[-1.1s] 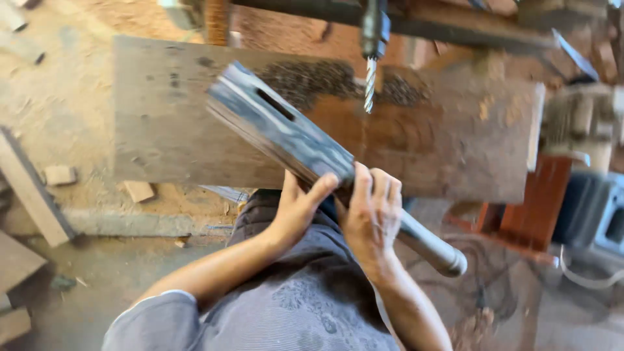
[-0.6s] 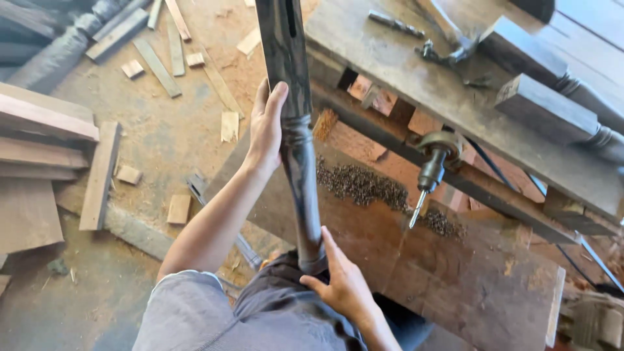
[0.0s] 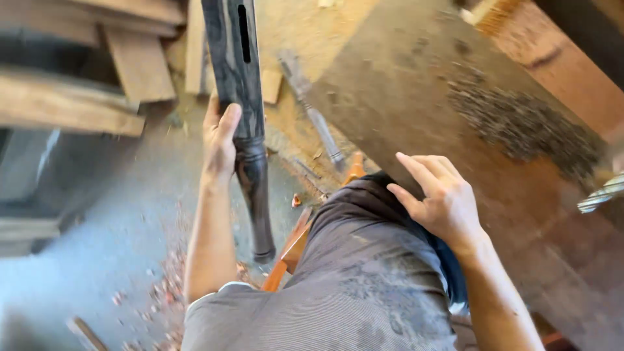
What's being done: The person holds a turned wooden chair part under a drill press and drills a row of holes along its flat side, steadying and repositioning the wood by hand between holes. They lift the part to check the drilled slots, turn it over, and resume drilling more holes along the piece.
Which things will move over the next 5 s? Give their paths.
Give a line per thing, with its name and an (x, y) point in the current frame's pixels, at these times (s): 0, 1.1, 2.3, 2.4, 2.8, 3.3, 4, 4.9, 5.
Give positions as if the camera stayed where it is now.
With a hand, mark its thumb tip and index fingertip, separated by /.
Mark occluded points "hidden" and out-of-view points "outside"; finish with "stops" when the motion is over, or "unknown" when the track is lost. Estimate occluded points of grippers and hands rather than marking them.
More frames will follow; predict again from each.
dark turned wooden chair leg: (244, 117) (269, 161) (508, 141) (587, 134) outside outside outside outside outside
left hand: (239, 109)/(236, 85) (259, 135)/(255, 134) unknown
right hand: (392, 186)/(402, 155) (344, 116)/(349, 83) (462, 246)/(505, 185) (511, 256)/(546, 224) outside outside outside outside outside

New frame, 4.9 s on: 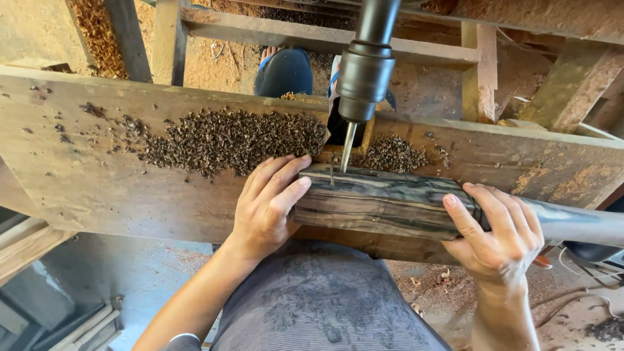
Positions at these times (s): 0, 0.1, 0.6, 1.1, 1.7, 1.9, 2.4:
dark turned wooden chair leg: (458, 210) (458, 207) (444, 199) (442, 201) (440, 208) (430, 204) (439, 201)
left hand: (299, 192)/(303, 179) (303, 193)/(303, 179) (279, 192)/(285, 170) (277, 201)/(278, 171) (285, 220)/(284, 184) (275, 215)/(270, 178) (280, 213)/(279, 174)
right hand: (444, 209)/(447, 196) (446, 210)/(446, 195) (423, 212)/(419, 191) (425, 220)/(410, 193) (419, 226)/(407, 202) (409, 225)/(396, 198) (416, 222)/(407, 195)

